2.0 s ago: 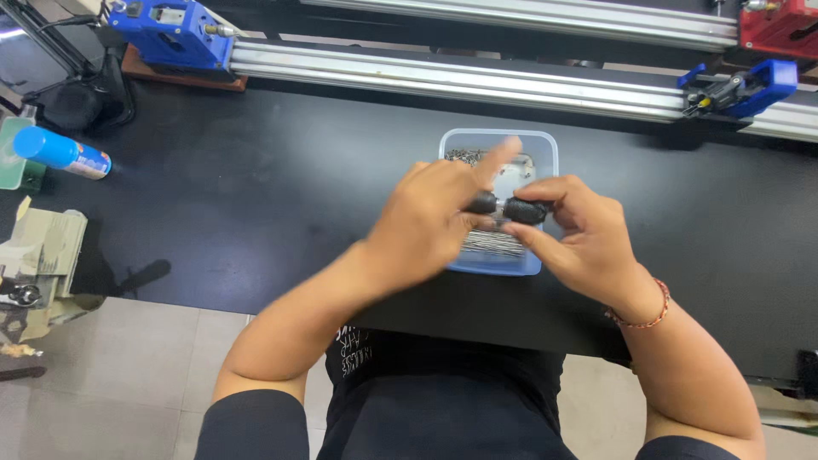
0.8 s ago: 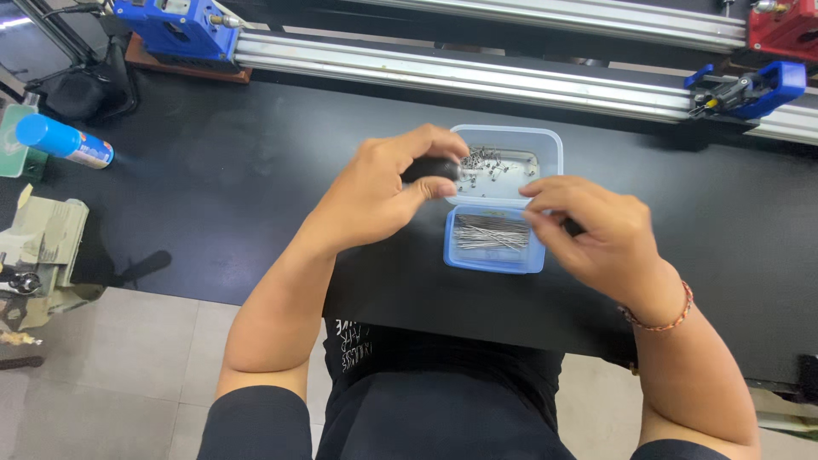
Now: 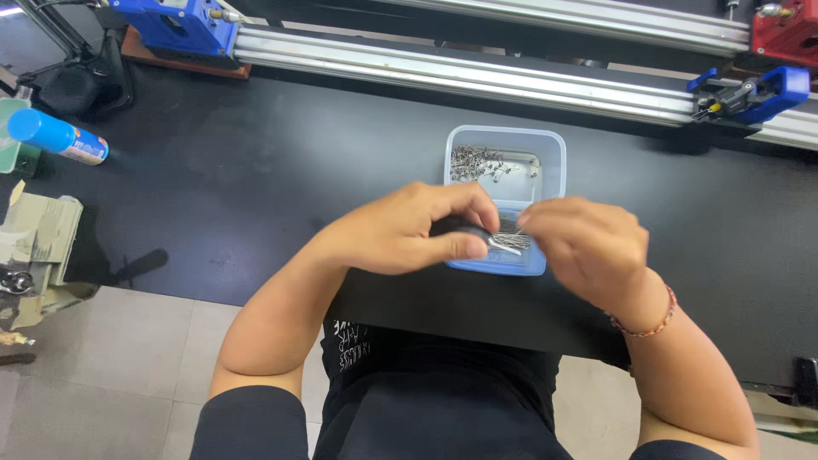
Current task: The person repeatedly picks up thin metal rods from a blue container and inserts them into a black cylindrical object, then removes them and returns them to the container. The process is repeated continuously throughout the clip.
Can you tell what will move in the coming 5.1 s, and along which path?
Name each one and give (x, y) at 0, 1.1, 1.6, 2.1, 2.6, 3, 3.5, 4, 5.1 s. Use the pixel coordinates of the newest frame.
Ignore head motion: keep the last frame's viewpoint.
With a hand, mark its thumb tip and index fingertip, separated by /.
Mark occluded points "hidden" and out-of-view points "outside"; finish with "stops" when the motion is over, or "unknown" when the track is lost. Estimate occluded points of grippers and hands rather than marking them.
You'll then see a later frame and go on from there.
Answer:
black cylindrical tool with metal pin: (463, 233) (476, 197) (475, 196) (479, 202) (484, 202) (489, 203) (489, 205) (489, 204) hidden
black cylindrical winding handle: hidden (534, 207) (533, 202) (516, 204) (533, 211) (525, 206) (522, 210) (524, 210) hidden
thin metal rod: (509, 217) (493, 162) (491, 162) (492, 199) (502, 244) (504, 205) (502, 208) (504, 208) hidden
left hand: (488, 237)/(493, 223) (481, 202)/(499, 178) (481, 199)/(497, 175) (484, 207)/(504, 183) (498, 205)/(526, 191) (500, 198)/(511, 145) (495, 200)/(515, 152) (488, 204)/(513, 157) (439, 148)/(469, 136)
right hand: (536, 214)/(526, 220) (532, 225)/(539, 171) (533, 214)/(540, 192) (529, 212)/(521, 187) (551, 179)/(536, 260) (529, 203)/(525, 209) (517, 219)/(516, 216) (523, 224)/(526, 197) (502, 219)/(510, 226)

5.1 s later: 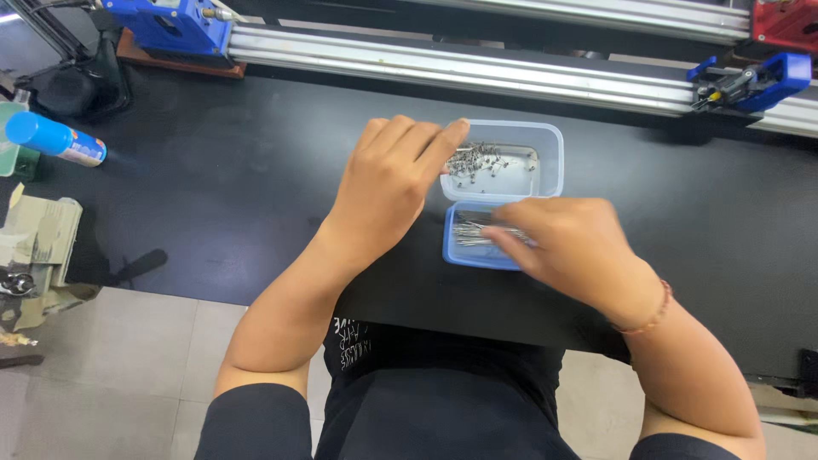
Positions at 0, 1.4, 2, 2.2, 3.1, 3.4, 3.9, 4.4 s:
black cylindrical winding handle: hidden (549, 222) (533, 194) (526, 198) (530, 207) (522, 208) stops
thin metal rod: hidden (484, 149) (488, 165) (483, 160) (500, 241) (505, 212) (496, 210) (496, 211)
left hand: (430, 145)/(460, 132) (479, 203)/(491, 178) (469, 195)/(483, 186) (470, 195)/(480, 183) (500, 198)/(520, 188) (462, 190)/(496, 189) (455, 197)/(494, 192) (462, 199)/(499, 196)
right hand: (496, 215)/(504, 222) (537, 229)/(539, 221) (543, 201)/(544, 189) (531, 214)/(538, 199) (547, 178)/(542, 259) (516, 223)/(529, 194) (516, 233)/(529, 195) (516, 240)/(532, 197)

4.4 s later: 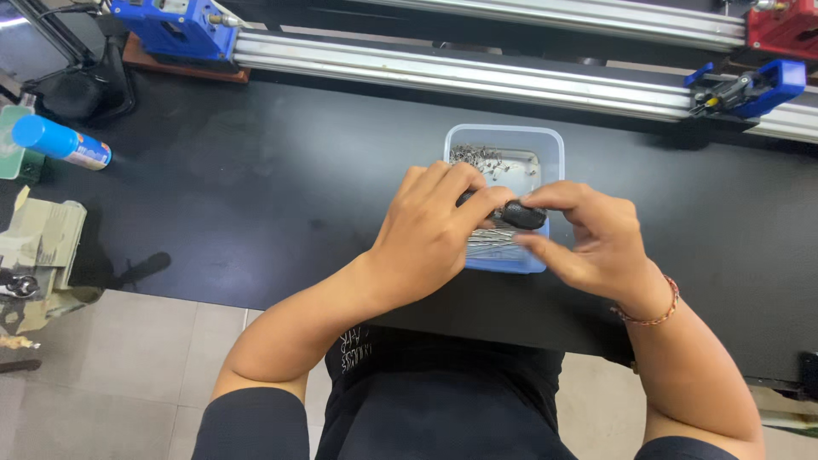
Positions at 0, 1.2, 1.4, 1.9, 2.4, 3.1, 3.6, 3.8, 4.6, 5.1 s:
black cylindrical tool with metal pin: (467, 199) (457, 161) (464, 175) (471, 234) (480, 232) (476, 202) (480, 207) stops
black cylindrical winding handle: (523, 215) hidden hidden hidden hidden (552, 224) (516, 210) (512, 210) (520, 214) (520, 214)
thin metal rod: (498, 215) (476, 157) (486, 173) hidden hidden hidden hidden hidden hidden hidden
thin metal rod: hidden hidden hidden (510, 224) (512, 213) (490, 164) (495, 195) (494, 209) (500, 212) (499, 212)
left hand: (465, 202)/(501, 200) (458, 173)/(479, 126) (471, 194)/(491, 144) (497, 268)/(505, 239) (496, 254)/(513, 232) (478, 209)/(496, 188) (481, 213)/(500, 190) (483, 216)/(502, 193) (496, 204)/(505, 150) (483, 201)/(506, 161)
right hand: (518, 243)/(533, 200) (496, 236)/(504, 232) (511, 238)/(513, 246) (531, 230)/(510, 233) (529, 211)/(515, 224) (550, 233)/(544, 229) (521, 224)/(518, 199) (531, 217)/(510, 212) (527, 206)/(517, 219) (515, 222)/(521, 198)

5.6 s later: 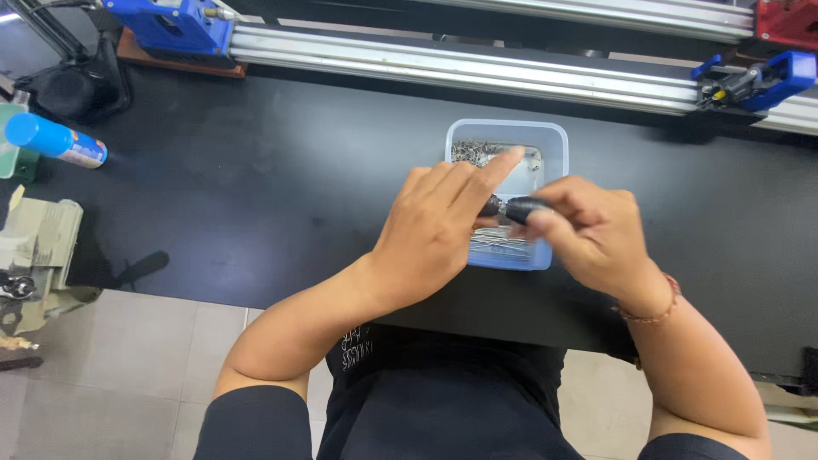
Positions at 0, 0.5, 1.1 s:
black cylindrical tool with metal pin: (489, 206) (496, 211) (473, 205)
black cylindrical winding handle: (525, 211) (534, 214) (546, 207)
left hand: (494, 205)/(512, 166) (489, 207)/(522, 176) (491, 225)/(504, 155)

